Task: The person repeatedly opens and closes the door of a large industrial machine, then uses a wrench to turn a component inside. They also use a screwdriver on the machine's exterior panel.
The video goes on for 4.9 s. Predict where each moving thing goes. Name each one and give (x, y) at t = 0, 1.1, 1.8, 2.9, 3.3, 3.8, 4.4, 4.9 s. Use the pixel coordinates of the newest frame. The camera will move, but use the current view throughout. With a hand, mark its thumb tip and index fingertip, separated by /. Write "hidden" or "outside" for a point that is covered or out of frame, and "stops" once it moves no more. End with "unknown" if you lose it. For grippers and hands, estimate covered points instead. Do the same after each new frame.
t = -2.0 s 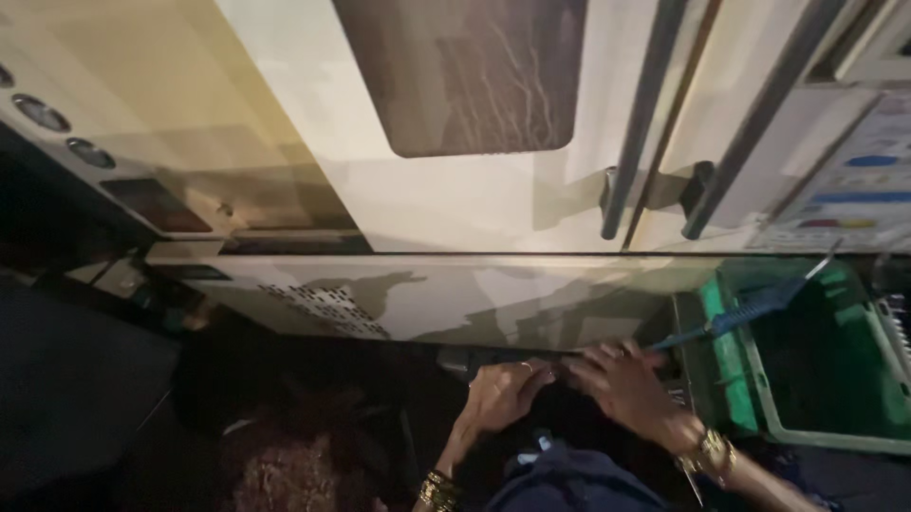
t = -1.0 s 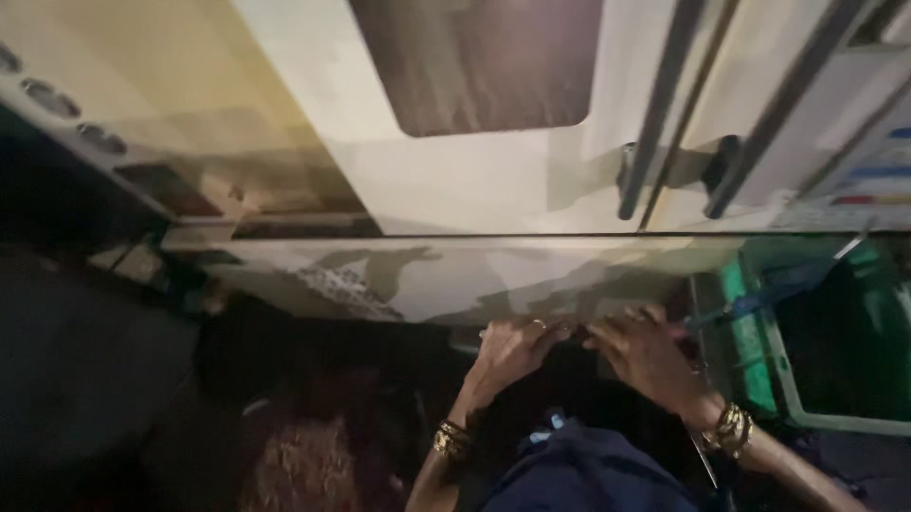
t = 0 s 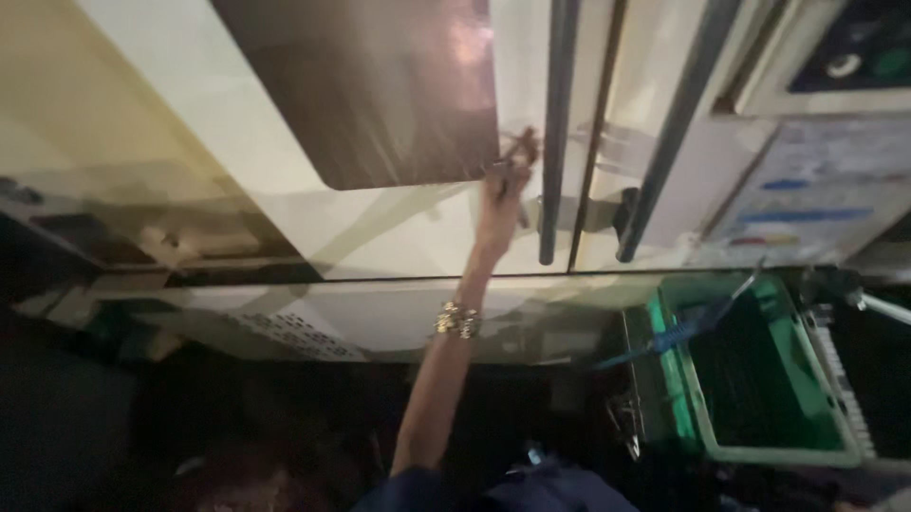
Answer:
white sliding machine door with window: (391, 92) (370, 70) (355, 75) (374, 62) (308, 67) (233, 97) (160, 102) (109, 112)
short steel tube: (512, 196) (540, 190) (534, 192) (540, 188) (478, 196) (387, 199) (338, 214) (292, 234)
left hand: (511, 161)/(529, 139) (543, 146)/(587, 164) (539, 144)/(585, 164) (545, 144)/(585, 166) (469, 161)/(513, 175) (363, 159)/(410, 176) (321, 185)/(361, 188) (268, 212)/(303, 207)
right hand: (839, 440)/(851, 457) (723, 365)/(726, 384) (726, 367)/(719, 402) (731, 372)/(733, 396) (738, 354)/(743, 368) (563, 249)/(560, 239) (461, 62)/(452, 72) (441, 46)/(441, 54)

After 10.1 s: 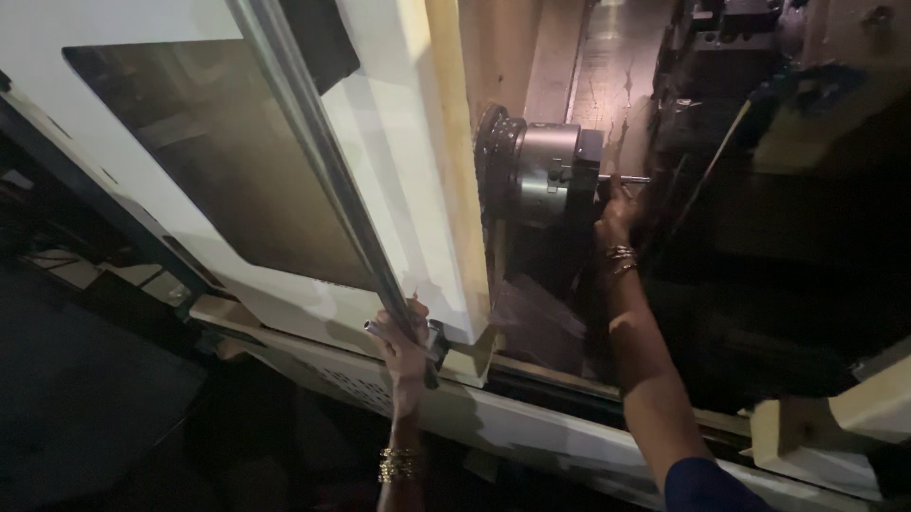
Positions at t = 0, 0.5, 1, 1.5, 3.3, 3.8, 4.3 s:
white sliding machine door with window: (249, 178) (255, 173) (250, 166) (243, 163) (282, 160) (353, 222) (422, 180)
short steel tube: (396, 341) (397, 345) (393, 343) (387, 343) (397, 323) (387, 302) (484, 323)
left hand: (381, 312)/(417, 312) (389, 312)/(422, 317) (384, 316)/(420, 321) (374, 318)/(413, 312) (405, 294)/(397, 287) (389, 262)/(368, 252) (463, 288)/(484, 281)
right hand: (616, 156)/(612, 166) (624, 161)/(619, 172) (624, 163)/(619, 168) (622, 165)/(616, 173) (606, 414)/(623, 411) outside outside

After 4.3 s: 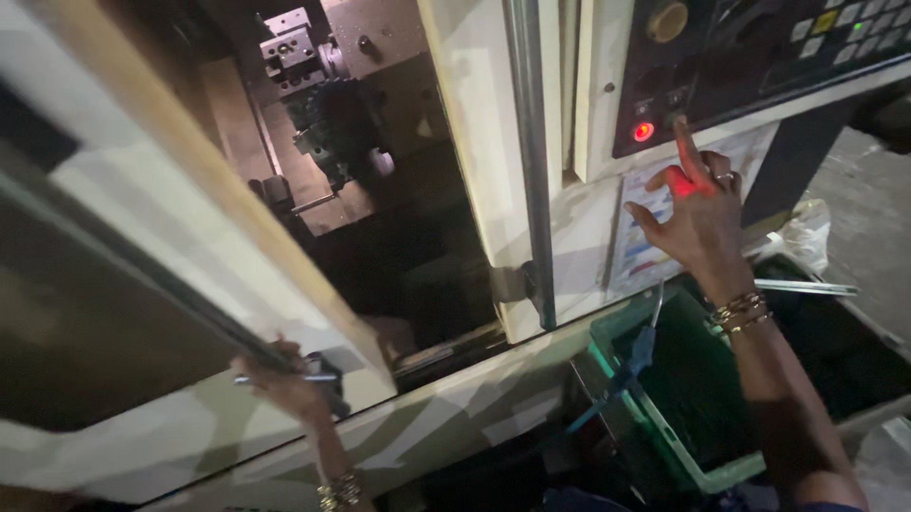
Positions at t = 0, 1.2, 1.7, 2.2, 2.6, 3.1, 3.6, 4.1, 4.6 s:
white sliding machine door with window: (107, 292) (231, 221) (269, 315) stops
short steel tube: (288, 378) (448, 305) (530, 429) (519, 418) (493, 439) (479, 455) (471, 466) (476, 458) (472, 465)
red-handled screwdriver-like tool: hidden hidden (565, 427) (546, 413) (518, 444) outside outside outside outside
left hand: (243, 361)/(268, 342) (422, 277)/(447, 265) (500, 400)/(499, 371) (536, 418)/(523, 384) (511, 433)/(502, 413) (427, 455)/(444, 420) (416, 464)/(438, 432) (435, 452)/(454, 437) (422, 462)/(439, 435)
right hand: (635, 211)/(656, 194) (593, 384)/(592, 362) (555, 435)/(536, 412) (555, 417)/(542, 394) (533, 431)/(517, 404) (519, 472)/(499, 437) (514, 474)/(497, 454) (508, 476)/(494, 473) (515, 470)/(500, 455)

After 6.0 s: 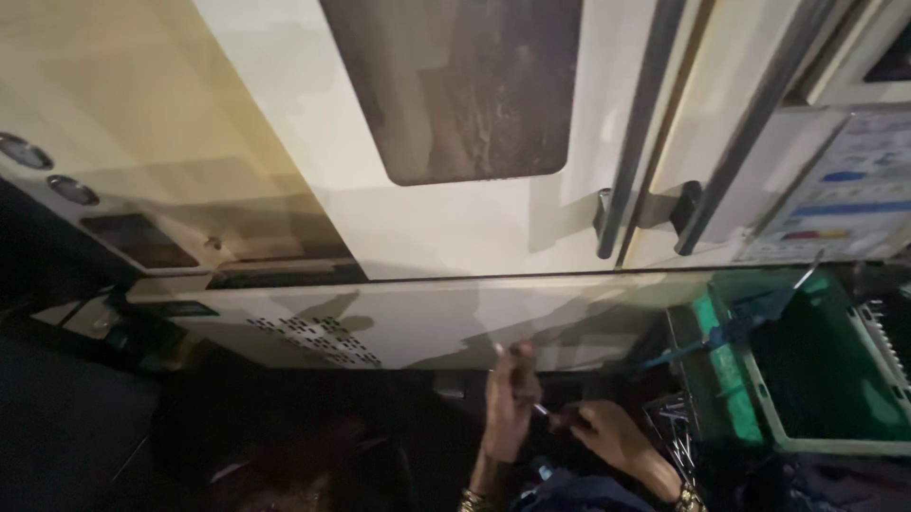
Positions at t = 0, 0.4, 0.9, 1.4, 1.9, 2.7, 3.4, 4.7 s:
short steel tube: (524, 384) (548, 404) (586, 410) (638, 410) (616, 399) hidden hidden (487, 368)
red-handled screwdriver-like tool: (569, 421) (625, 398) (880, 481) (880, 481) (880, 481) (880, 481) (880, 481) hidden
dark blue patterned rag: (804, 491) (804, 491) outside (670, 425) (639, 408) (606, 406) (620, 415) (778, 508)
left hand: (500, 350)/(530, 352) (543, 350)/(559, 362) (586, 364)/(604, 372) (639, 414)/(654, 389) (612, 418)/(628, 397) (585, 407)/(596, 382) (581, 378)/(610, 390) (484, 336)/(513, 327)
right hand: (570, 424)/(567, 414) (623, 421)/(617, 396) (732, 486)/(761, 472) (649, 456)/(671, 423) (624, 405)/(622, 394) (590, 414)/(587, 408) (605, 408)/(598, 407) (791, 468)/(840, 484)

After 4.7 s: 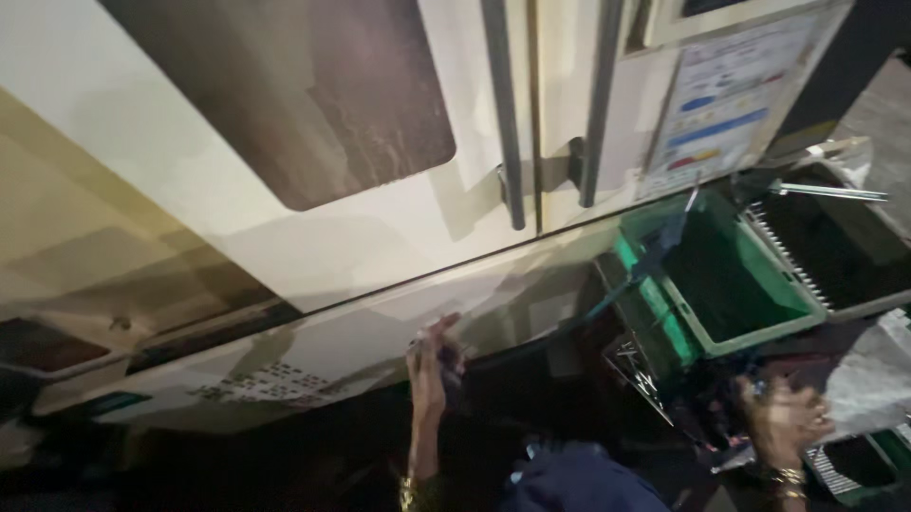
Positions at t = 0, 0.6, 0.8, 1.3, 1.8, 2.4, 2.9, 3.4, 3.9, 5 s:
white sliding machine door with window: (320, 111) (320, 111) (299, 53) (298, 57) (275, 71) (204, 99) (170, 149) (116, 147) (90, 154) (87, 154)
short steel tube: (438, 363) (492, 171) (499, 172) (495, 181) (476, 191) (418, 206) (365, 224) (347, 242) (333, 255) (331, 251)
short steel tube: hidden hidden hidden hidden hidden hidden (377, 73) (380, 86) (410, 62) (442, 187)
left hand: (427, 333)/(454, 315) (504, 146)/(478, 108) (486, 130)/(510, 111) (474, 144)/(506, 141) (456, 159)/(479, 153) (391, 175)/(413, 165) (328, 197)/(363, 189) (314, 218)/(347, 212) (301, 234)/(333, 222) (298, 229)/(324, 209)
right hand: (728, 366)/(768, 366) (670, 310)/(685, 304) (668, 302)/(674, 310) (668, 296)/(670, 319) (670, 298)/(670, 323) (677, 305)/(683, 295) (480, 203)/(461, 199) (378, 72)/(375, 92) (404, 41)/(405, 49) (449, 187)/(443, 175)

